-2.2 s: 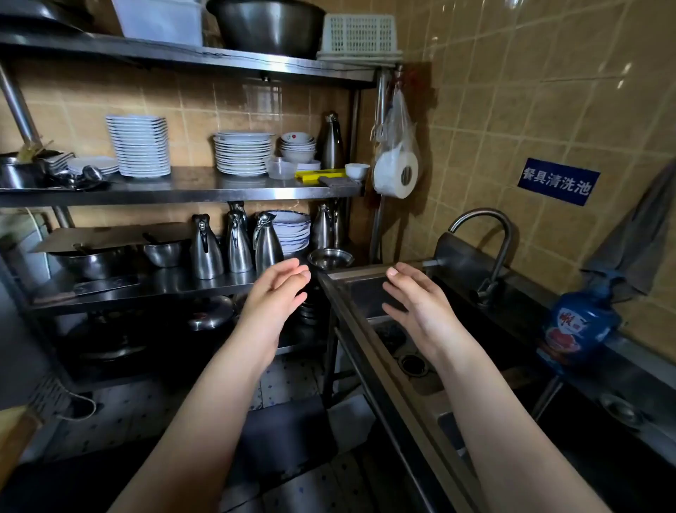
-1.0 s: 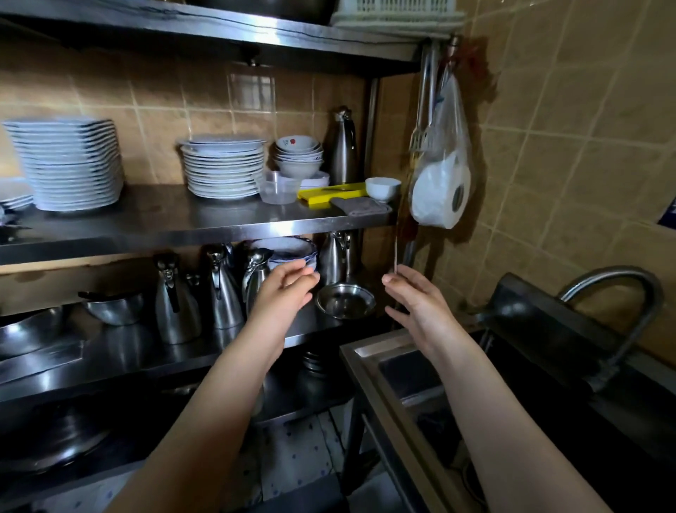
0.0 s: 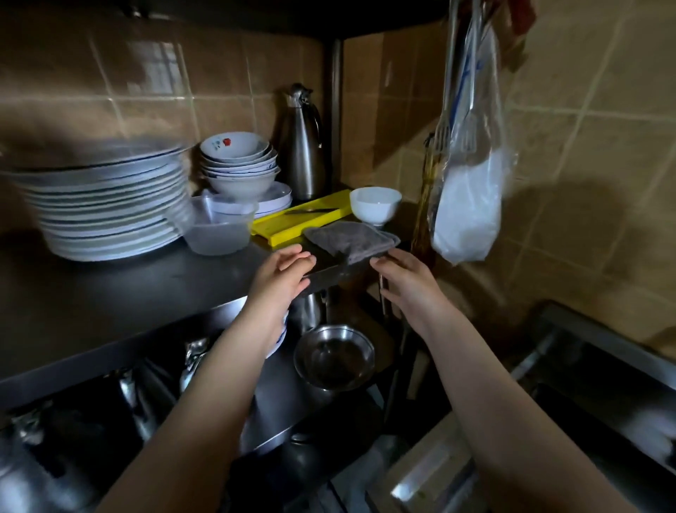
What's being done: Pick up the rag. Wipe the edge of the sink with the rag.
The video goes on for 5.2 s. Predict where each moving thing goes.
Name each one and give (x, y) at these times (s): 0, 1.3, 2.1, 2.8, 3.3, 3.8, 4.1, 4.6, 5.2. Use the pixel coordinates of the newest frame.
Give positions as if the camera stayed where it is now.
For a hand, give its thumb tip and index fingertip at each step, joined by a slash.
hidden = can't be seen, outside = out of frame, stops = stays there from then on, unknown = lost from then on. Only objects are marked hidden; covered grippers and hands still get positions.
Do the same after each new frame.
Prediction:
gray-brown rag: (351, 239) (357, 241) (430, 300) outside hidden outside outside outside outside
left hand: (310, 258)/(307, 247) (329, 227)/(326, 219) (410, 269)/(411, 252) outside outside outside outside outside outside
right hand: (370, 258)/(378, 248) (361, 229)/(370, 227) (469, 282)/(463, 282) outside unknown

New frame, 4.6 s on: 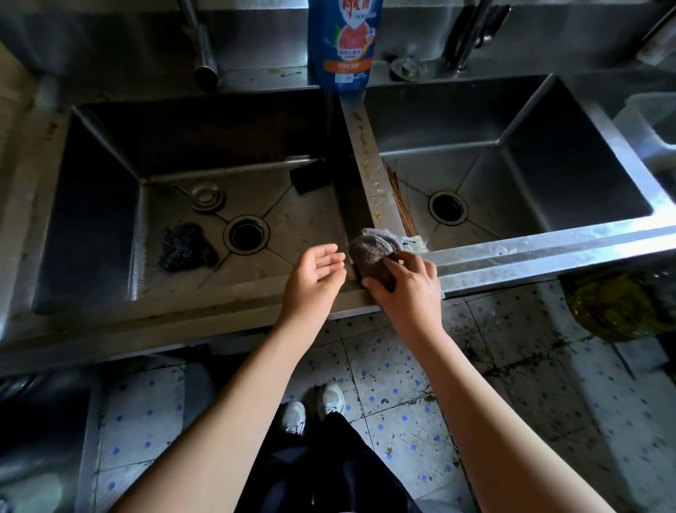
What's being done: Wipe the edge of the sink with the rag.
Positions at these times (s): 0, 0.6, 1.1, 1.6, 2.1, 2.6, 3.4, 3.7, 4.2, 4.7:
gray-brown rag: (380, 256) (340, 261) (202, 281) (46, 305) (2, 303) (13, 315) (24, 312) (33, 303) (31, 316) (40, 291)
left hand: (342, 268)/(338, 248) (308, 263)/(306, 242) (143, 289)/(127, 264) outside outside outside outside outside stops
right hand: (364, 279)/(384, 258) (354, 255)/(356, 257) (210, 271)/(213, 286) (50, 301)/(70, 313) outside/(23, 298) outside/(14, 300) (7, 324)/(30, 299) (13, 311)/(31, 277) (17, 328)/(31, 296) (24, 296)/(43, 264)

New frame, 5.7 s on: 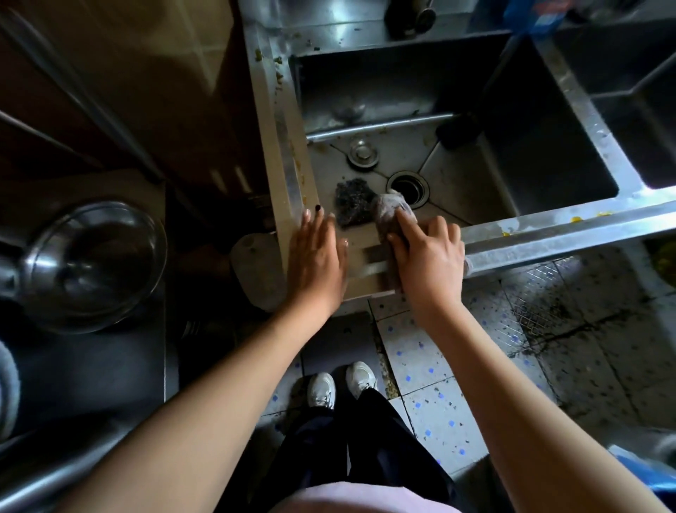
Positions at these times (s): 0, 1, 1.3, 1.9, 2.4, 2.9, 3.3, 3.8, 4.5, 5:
gray-brown rag: (401, 231) (445, 238) (402, 247) (440, 239) (467, 235) (551, 218) (549, 217) (529, 216) (537, 219) (537, 218)
left hand: (340, 236)/(329, 210) (369, 252)/(357, 248) (364, 255)/(355, 258) (368, 254)/(355, 255) (374, 248)/(366, 243) (478, 229)/(463, 223) (476, 227)/(467, 231) (470, 230)/(465, 232) (484, 229)/(469, 238) (483, 228)/(467, 234)
right hand: (396, 237)/(402, 213) (428, 245)/(437, 228) (389, 256)/(396, 236) (429, 241)/(436, 229) (456, 236)/(463, 221) (545, 218)/(550, 203) (539, 223)/(547, 217) (526, 218)/(539, 205) (522, 225)/(536, 213) (520, 219)/(539, 221)

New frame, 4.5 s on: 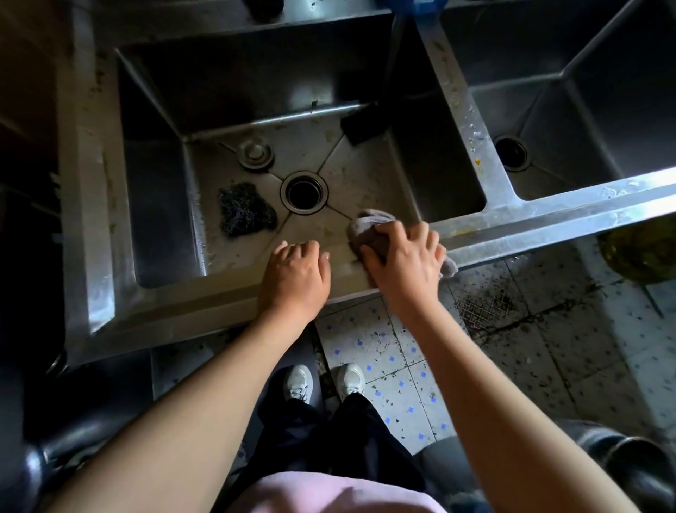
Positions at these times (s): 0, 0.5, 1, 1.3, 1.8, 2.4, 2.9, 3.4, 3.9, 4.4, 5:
gray-brown rag: (384, 239) (382, 239) (380, 243) (378, 239) (375, 242) (395, 233) (424, 230) (479, 215) (436, 226) (480, 216) (432, 228)
left hand: (321, 253)/(313, 261) (322, 251)/(314, 256) (322, 250)/(314, 255) (322, 249)/(314, 256) (321, 251)/(313, 256) (326, 249)/(312, 249) (359, 240)/(350, 234) (399, 238)/(392, 233) (387, 241)/(385, 237) (382, 237)/(387, 221) (369, 248)/(367, 234)
right hand: (366, 247)/(386, 230) (359, 241)/(390, 240) (360, 249)/(384, 240) (350, 230)/(385, 231) (353, 240)/(385, 244) (370, 227)/(400, 225) (405, 230)/(431, 222) (459, 216)/(484, 213) (423, 226)/(437, 225) (470, 214)/(487, 211) (416, 227)/(438, 227)

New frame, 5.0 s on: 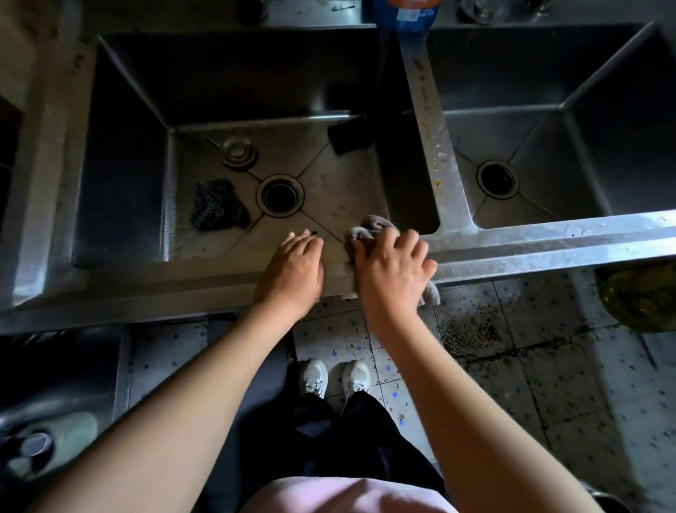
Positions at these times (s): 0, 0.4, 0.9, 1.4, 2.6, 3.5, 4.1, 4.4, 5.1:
gray-brown rag: (378, 245) (410, 244) (432, 240) (425, 240) (453, 208) (445, 198) (431, 141) (424, 122) (425, 128)
left hand: (312, 258)/(316, 244) (324, 257)/(317, 252) (329, 256)/(318, 256) (328, 261)/(318, 252) (413, 225)/(398, 225) (415, 224)/(401, 232) (446, 183)/(424, 170) (448, 158)/(422, 132) (441, 159)/(411, 144)
right hand: (361, 243)/(386, 245) (393, 243)/(424, 243) (417, 240)/(444, 238) (407, 240)/(435, 239) (440, 211)/(452, 198) (432, 198)/(449, 190) (417, 139)/(427, 125) (413, 119)/(423, 109) (417, 122)/(427, 112)

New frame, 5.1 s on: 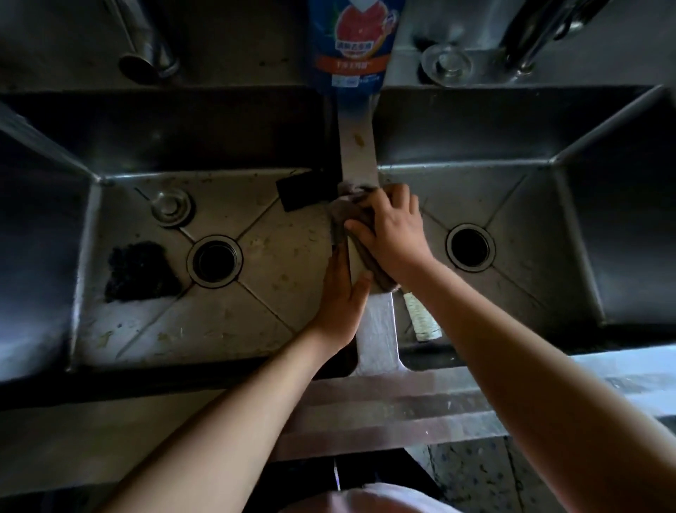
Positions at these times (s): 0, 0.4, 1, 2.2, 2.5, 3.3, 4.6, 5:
gray-brown rag: (361, 222) (356, 186) (356, 172) (349, 188) (347, 133) (358, 232) outside outside
left hand: (370, 272)/(344, 239) (371, 273)/(346, 243) (370, 271)/(348, 240) (370, 271)/(344, 235) (365, 273)/(336, 244) (299, 270)/(277, 242) outside outside
right hand: (348, 218)/(366, 200) (339, 180)/(356, 164) (345, 173)/(353, 149) (339, 188)/(346, 171) (340, 134)/(349, 117) (345, 204)/(349, 191) outside outside

